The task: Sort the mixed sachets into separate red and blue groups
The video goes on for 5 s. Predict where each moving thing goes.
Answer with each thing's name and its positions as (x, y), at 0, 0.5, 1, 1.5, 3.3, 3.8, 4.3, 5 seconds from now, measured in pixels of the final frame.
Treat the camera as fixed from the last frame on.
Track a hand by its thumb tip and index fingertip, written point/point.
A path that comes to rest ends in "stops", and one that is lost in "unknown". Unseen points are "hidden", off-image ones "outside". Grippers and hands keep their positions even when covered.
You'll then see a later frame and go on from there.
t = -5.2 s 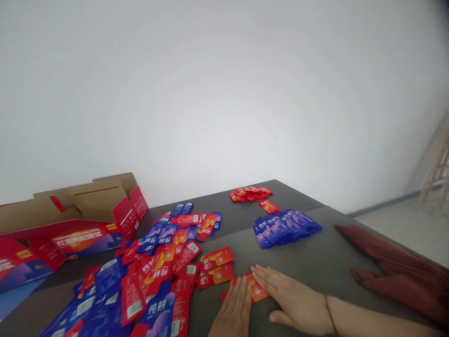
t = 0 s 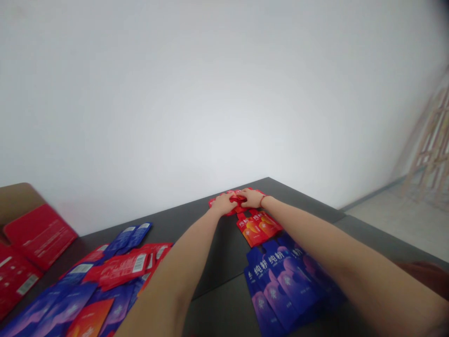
left hand: (237, 204)/(236, 198) (239, 215)/(234, 195) (237, 212)/(233, 198) (237, 209)/(233, 197) (236, 208)/(238, 199) (239, 236)/(245, 228) (259, 239)/(258, 228) outside
right hand: (241, 207)/(236, 195) (240, 203)/(238, 201) (242, 206)/(238, 203) (248, 201)/(244, 194) (254, 199)/(248, 194) (264, 218)/(258, 212) unknown

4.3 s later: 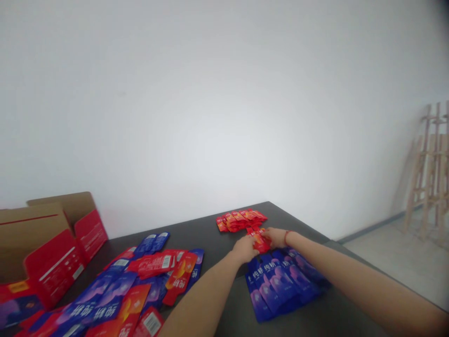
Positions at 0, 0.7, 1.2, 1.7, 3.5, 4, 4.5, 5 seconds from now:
red sachet: (257, 242) (259, 255) stops
red sachet: hidden outside outside outside (247, 250) (246, 248) (242, 250) (246, 260)
left hand: (259, 253)/(258, 244) outside (195, 327)/(193, 334) outside unknown

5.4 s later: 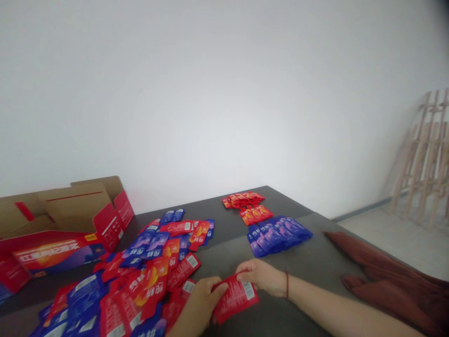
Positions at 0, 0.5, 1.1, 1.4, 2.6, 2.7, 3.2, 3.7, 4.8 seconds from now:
red sachet: (234, 297) (236, 289) (238, 228) (238, 216) (241, 218) (241, 215) (243, 219) stops
red sachet: (183, 271) (183, 271) (183, 271) (183, 271) (183, 271) (183, 271) (190, 262) (234, 295) (241, 286)
left hand: (227, 284)/(222, 299) (226, 307)/(219, 313) (224, 281)/(224, 297) (225, 283)/(224, 297) (224, 290)/(226, 298) (219, 282)/(223, 291) (184, 270)/(193, 258) (223, 296)/(224, 288) (232, 290)/(233, 295)
right hand: (235, 279)/(237, 282) (245, 286)/(237, 287) (241, 230)/(236, 228) (233, 223)/(233, 218) (237, 225)/(235, 219) (233, 230)/(228, 222) (193, 273)/(188, 272) (236, 281)/(230, 275) (247, 282)/(246, 285)

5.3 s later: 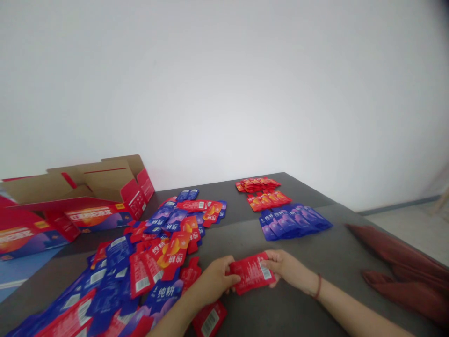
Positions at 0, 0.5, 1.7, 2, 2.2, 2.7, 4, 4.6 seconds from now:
red sachet: (253, 272) (246, 273) (252, 275) (251, 278) (248, 278) (249, 275) hidden (247, 204)
left hand: (240, 280)/(238, 277) (233, 274)/(234, 267) (239, 266)/(240, 269) (237, 274)/(242, 260) (256, 302)/(245, 269) (242, 288)/(241, 267) (235, 256)/(236, 255) (236, 260)/(239, 259)
right hand: (258, 263)/(256, 269) (256, 296)/(239, 265) (258, 265)/(259, 270) (259, 274)/(249, 260) (260, 296)/(245, 268) (268, 286)/(247, 268) unknown

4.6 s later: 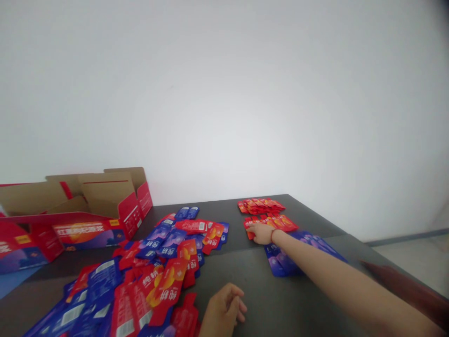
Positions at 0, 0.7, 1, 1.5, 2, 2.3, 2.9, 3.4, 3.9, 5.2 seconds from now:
red sachet: outside outside outside outside (262, 324) (266, 328) (262, 322) (265, 312) outside (282, 221)
left hand: (240, 300)/(243, 299) (234, 289)/(239, 290) (211, 266)/(214, 265) (230, 283)/(235, 285) (239, 301)/(239, 301) (238, 319)/(245, 296) outside/(245, 301) (242, 294)/(242, 311) (246, 309)/(238, 326) (236, 292)/(235, 313)
right hand: (255, 237)/(246, 232) (255, 236)/(244, 230) outside/(208, 321) (247, 326)/(237, 315) (257, 300)/(255, 298) (260, 303)/(251, 293) (264, 331)/(250, 297) (263, 302)/(255, 309) (260, 307)/(260, 321) (290, 226)/(277, 219)

